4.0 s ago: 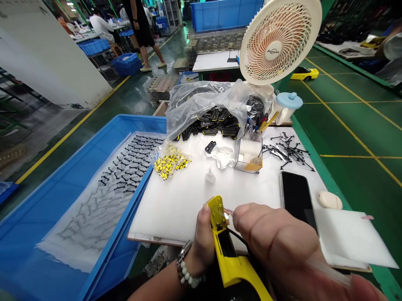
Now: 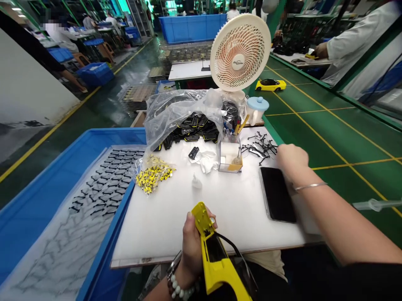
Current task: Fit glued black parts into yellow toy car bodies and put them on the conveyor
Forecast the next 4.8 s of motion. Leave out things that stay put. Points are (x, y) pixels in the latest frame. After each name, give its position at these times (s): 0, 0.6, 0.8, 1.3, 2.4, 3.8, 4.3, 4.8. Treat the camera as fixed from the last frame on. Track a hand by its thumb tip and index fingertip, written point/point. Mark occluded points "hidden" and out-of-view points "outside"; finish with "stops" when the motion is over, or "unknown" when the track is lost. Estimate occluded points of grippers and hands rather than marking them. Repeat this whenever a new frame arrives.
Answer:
yellow toy car body: (223, 268) (226, 271) (226, 274) (229, 276) (220, 277) (231, 289) stops
small black-framed door window: hidden (215, 213) (214, 214) (215, 219) (213, 224) (228, 229) (233, 239) (234, 242)
black inner door panel: (193, 153) (193, 153) (193, 153) (193, 153) (185, 147) (229, 268) (223, 254) hidden
left hand: (191, 209)/(210, 217) (195, 210)/(213, 219) (196, 211)/(216, 222) (210, 225)/(212, 230) (206, 229)/(206, 236) (212, 248)/(219, 237) (217, 270)/(224, 232) (217, 275)/(224, 232)

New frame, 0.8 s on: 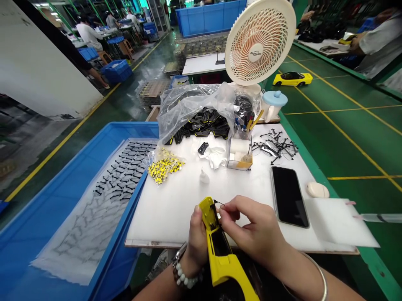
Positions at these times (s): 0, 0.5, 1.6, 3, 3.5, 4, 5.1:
yellow toy car body: (227, 266) (229, 269) (221, 268) (231, 280) stops
small black-framed door window: (219, 208) (220, 213) (218, 218) (232, 225) (236, 234) (237, 238) hidden
black inner door panel: (203, 148) (203, 148) (194, 142) (228, 261) (224, 248) hidden (216, 240)
left hand: (202, 203)/(221, 216) (214, 219)/(216, 223) (211, 222)/(209, 228) (215, 239)/(222, 230) (218, 261)/(228, 226) (218, 265)/(227, 226) (227, 249)/(229, 234)
right hand: (225, 210)/(225, 220) (227, 214)/(229, 227) (193, 147)/(194, 143) (254, 268)/(242, 262) (244, 249)/(239, 254) unknown

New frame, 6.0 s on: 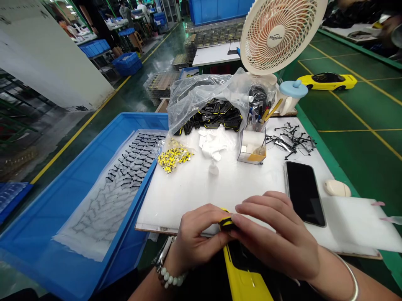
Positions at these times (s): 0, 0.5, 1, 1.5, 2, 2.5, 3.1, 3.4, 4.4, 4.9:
yellow toy car body: (244, 269) (239, 265) (241, 260) (244, 263) (247, 262) (244, 267) (245, 271) (237, 268) (229, 269) (250, 257)
small black-framed door window: hidden hidden hidden hidden (252, 219) (241, 217) (242, 217) (233, 215) hidden hidden
black inner door panel: (227, 224) (230, 233) (239, 242) (241, 239) (234, 215) (225, 214) (226, 215) (218, 213) hidden hidden
left hand: (237, 235)/(237, 224) (239, 248)/(237, 222) (241, 251)/(246, 225) (242, 246)/(249, 225) (236, 226)/(238, 223) (230, 223)/(230, 222) (226, 226)/(231, 213) (219, 222)/(221, 209) (216, 250)/(226, 227) (228, 277)/(240, 255)
right hand: (243, 226)/(234, 220) (252, 235)/(247, 245) unknown

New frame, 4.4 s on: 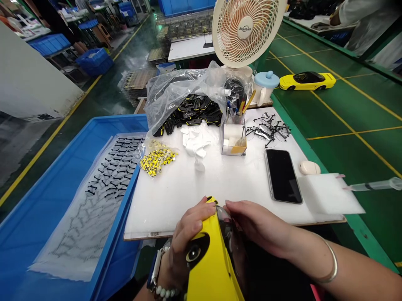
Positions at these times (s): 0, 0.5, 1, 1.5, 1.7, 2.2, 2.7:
yellow toy car body: (215, 263) (233, 247) (239, 243) (223, 195) (216, 186) (215, 177) (219, 171)
left hand: (203, 247)/(209, 223) (215, 271)/(221, 248) (243, 278)/(248, 282) (198, 246)/(169, 214) (219, 217)/(209, 182) (235, 213)/(210, 178) (245, 219)/(217, 180)
right hand: (225, 203)/(225, 222) (238, 228)/(232, 231) (277, 241)/(239, 205) (248, 241)/(258, 179) (245, 228)/(259, 182) (237, 218)/(263, 176) (236, 216)/(274, 174)

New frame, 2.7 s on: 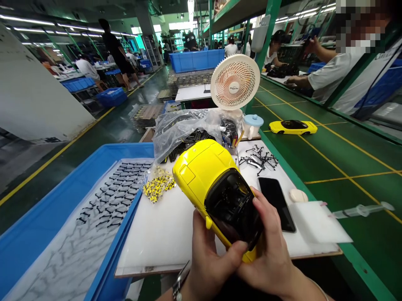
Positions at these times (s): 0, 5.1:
left hand: (238, 241)/(216, 206) (208, 253)/(240, 243)

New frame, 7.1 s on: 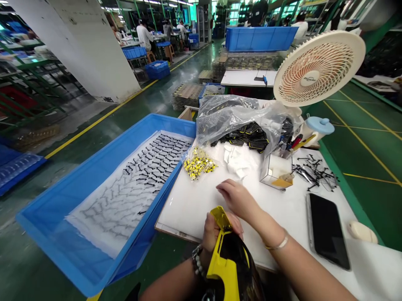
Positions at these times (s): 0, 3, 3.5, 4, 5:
yellow toy car body: (229, 266) (281, 268) (273, 271) (274, 270) (276, 267)
small white glue bottle: (237, 185) (237, 185) (237, 185) (238, 186) (338, 269)
left hand: (209, 208)/(240, 238) (249, 235)/(271, 233) (245, 238)/(265, 227) unknown
right hand: (221, 191)/(216, 190) (272, 231)/(257, 230) (269, 202)/(274, 214) (234, 190)/(237, 182) (314, 278)/(278, 260)

